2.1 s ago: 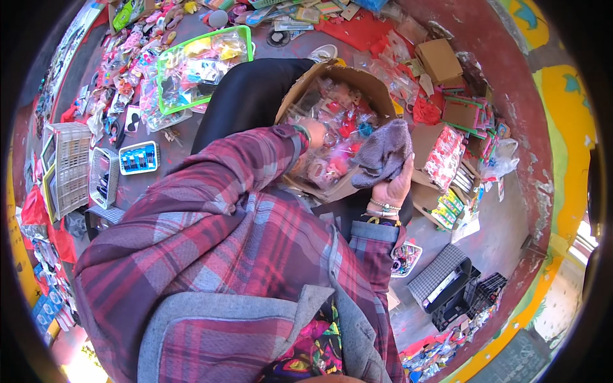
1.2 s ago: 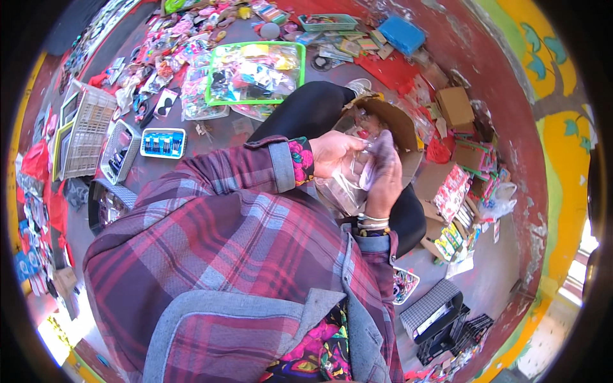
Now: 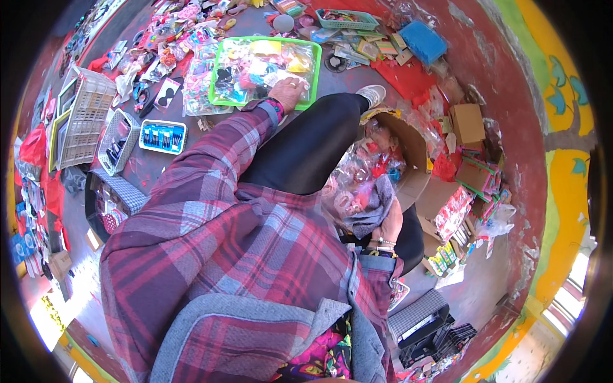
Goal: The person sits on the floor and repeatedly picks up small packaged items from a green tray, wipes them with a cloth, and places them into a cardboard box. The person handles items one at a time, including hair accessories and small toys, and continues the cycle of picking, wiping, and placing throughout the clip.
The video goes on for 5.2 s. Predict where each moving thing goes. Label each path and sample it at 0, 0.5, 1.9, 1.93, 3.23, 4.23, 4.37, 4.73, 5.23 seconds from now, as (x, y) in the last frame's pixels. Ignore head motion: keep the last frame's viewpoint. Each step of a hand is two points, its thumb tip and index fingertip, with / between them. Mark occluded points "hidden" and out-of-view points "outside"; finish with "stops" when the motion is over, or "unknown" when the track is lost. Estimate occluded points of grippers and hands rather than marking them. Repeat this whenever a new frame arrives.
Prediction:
purple cloth: (374, 208) (438, 221) (414, 218) (413, 217) (357, 200) (355, 206) (383, 200) (424, 209) (402, 211)
long clear packet with black hair accessory: hidden hidden (413, 133) (411, 133) (393, 174) (394, 172) (393, 195) (386, 222) (390, 190)
left hand: (300, 95)/(302, 84) (351, 57)/(357, 49) (405, 142)/(403, 131) (408, 140)/(407, 130) (395, 157)/(405, 176) (390, 153)/(404, 172) (395, 172)/(407, 187) (410, 201)/(423, 204) (400, 171)/(412, 149)
right hand: (393, 195)/(386, 186) (460, 241)/(459, 216) (428, 220)/(422, 207) (428, 220)/(422, 207) (358, 215)/(371, 202) (351, 229)/(360, 211) (375, 216)/(387, 198) (421, 202)/(420, 190) (412, 211)/(405, 193)

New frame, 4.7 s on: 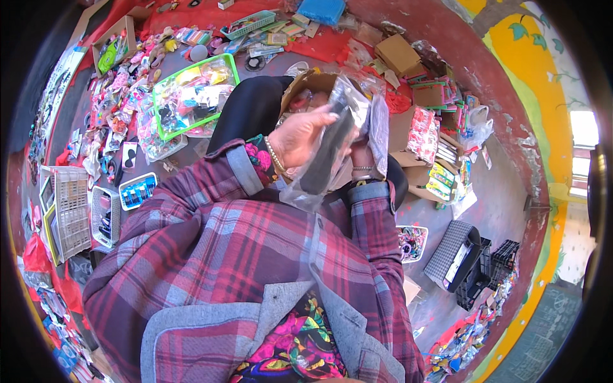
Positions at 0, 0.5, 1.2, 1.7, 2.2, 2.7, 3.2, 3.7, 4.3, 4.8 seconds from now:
purple cloth: (378, 132) (347, 136) (276, 125) (364, 115) (340, 116) (349, 151) (343, 151) stops
long clear packet with black hair accessory: (328, 146) (324, 123) (310, 80) (323, 159) (221, 107) (184, 93) (180, 92) (180, 97) (183, 99) (181, 94)
left hand: (335, 114)/(353, 114) (322, 103)/(322, 80) (292, 74)/(319, 70) (328, 123)/(344, 114) (227, 86)/(238, 79) (170, 100)/(175, 98) (171, 100)/(174, 97) (204, 98)/(194, 88) (207, 102)/(195, 91) (209, 84)/(197, 72)
right hand: (371, 127)/(365, 119) (353, 129)/(340, 120) (290, 146)/(290, 120) (352, 111)/(359, 99) (365, 114)/(358, 108) (369, 142)/(360, 138) (364, 142)/(356, 138) stops

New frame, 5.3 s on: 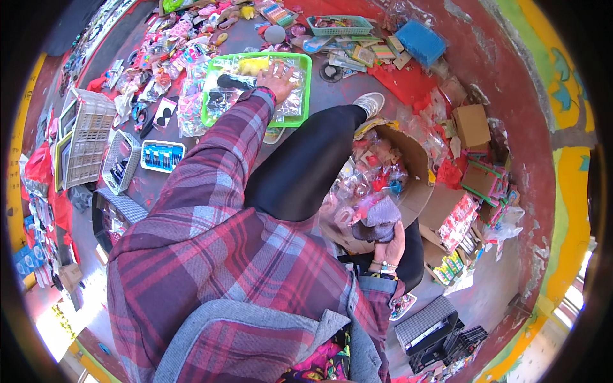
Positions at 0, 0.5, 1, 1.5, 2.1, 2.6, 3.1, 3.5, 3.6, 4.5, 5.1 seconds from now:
purple cloth: (377, 219) (402, 220) (396, 225) (392, 217) (405, 222) (470, 248) (411, 233) (362, 246) stops
left hand: (293, 84)/(291, 68) (294, 70)/(294, 53) (390, 215)/(412, 219) (415, 206)/(419, 207) (411, 205)/(416, 200) (426, 237)/(437, 235) (441, 166)/(445, 178) (428, 156)/(433, 164) (430, 160)/(434, 168) (423, 184)/(417, 179) (445, 174)/(448, 187)
right hand: (400, 222)/(394, 212) (426, 232)/(422, 215) (425, 215)/(416, 203) (419, 226)/(410, 218) (420, 225)/(421, 219) (469, 253)/(477, 242) (404, 229)/(415, 220) (383, 224)/(393, 220) (379, 225)/(388, 221) (381, 242)/(379, 220) (373, 233)/(377, 222)

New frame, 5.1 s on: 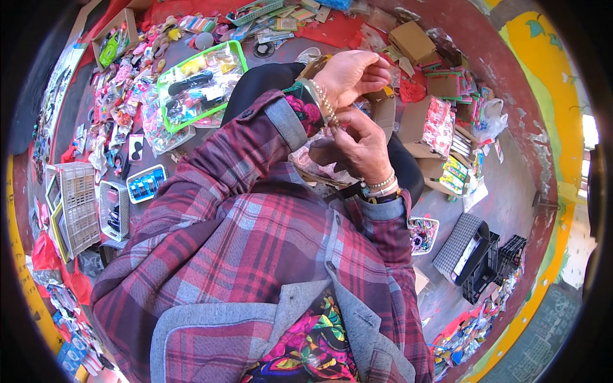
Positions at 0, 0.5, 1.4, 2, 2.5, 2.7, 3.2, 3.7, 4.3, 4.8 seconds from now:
purple cloth: (329, 153) (329, 153) (376, 100) (372, 110) (425, 120) (435, 146) (414, 127) (414, 122) (414, 115) (419, 131)
left hand: (375, 56)/(385, 66) (380, 62)/(384, 70) (369, 89)/(372, 95) (365, 81)/(364, 86) (386, 92)/(387, 85) (389, 138)/(394, 124) (355, 107)/(363, 102) (305, 122)/(299, 113) (314, 125)/(313, 121) (329, 90)/(342, 86)
right hand: (336, 131)/(335, 120) (349, 122)/(351, 105) (363, 117)/(383, 104) (391, 110)/(392, 110) (434, 112)/(430, 104) (423, 133)/(413, 112) (445, 135)/(430, 108) (440, 148)/(425, 123) (438, 139)/(422, 116) (431, 123)/(402, 97)

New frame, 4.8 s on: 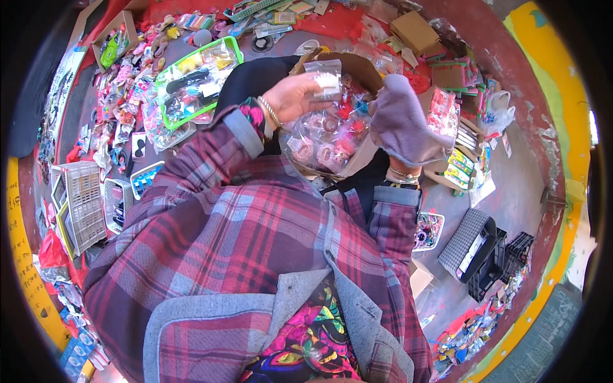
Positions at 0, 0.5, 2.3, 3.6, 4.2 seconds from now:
purple cloth: (406, 122) (351, 123) (361, 120) (349, 138) (380, 133)
small clear packet with white accessory: (325, 80) (328, 110) (329, 118) (211, 61) hidden
left hand: (320, 83)/(335, 79) (331, 129)/(356, 114) (332, 114)/(352, 111) (211, 58)/(210, 54) (230, 30)/(229, 30)
right hand: (429, 114)/(398, 88) (335, 122)/(347, 102) (342, 126)/(342, 114) (373, 131)/(359, 123) (410, 130)/(397, 115)

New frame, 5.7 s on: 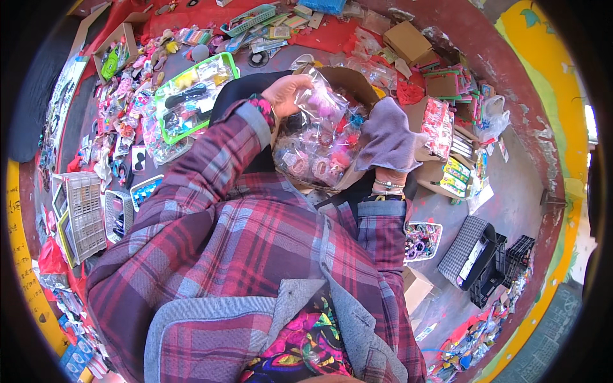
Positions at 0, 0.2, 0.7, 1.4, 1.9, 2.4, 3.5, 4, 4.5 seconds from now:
purple cloth: (389, 137) (364, 130) (348, 131) (365, 138) (332, 147) (326, 138) (346, 150) (338, 152) (387, 149)
clear packet with pink-purple pompoms: (321, 101) (331, 117) (324, 125) (325, 123) (299, 117) (297, 119) (183, 124) (180, 123) (186, 121)
left hand: (313, 85)/(325, 85) (317, 103)/(333, 98) (325, 115)/(345, 115) (296, 100)/(307, 92) (282, 89)/(315, 93) (301, 109)/(334, 114) (176, 130)/(176, 128) (178, 124)/(167, 124) (189, 124)/(175, 116)
right hand: (415, 136)/(395, 116) (345, 128)/(351, 110) (333, 121)/(341, 106) (366, 131)/(355, 121) (312, 143)/(321, 130) (313, 146)/(311, 127) (355, 133)/(353, 126) (352, 132)/(341, 128) (416, 152)/(400, 132)

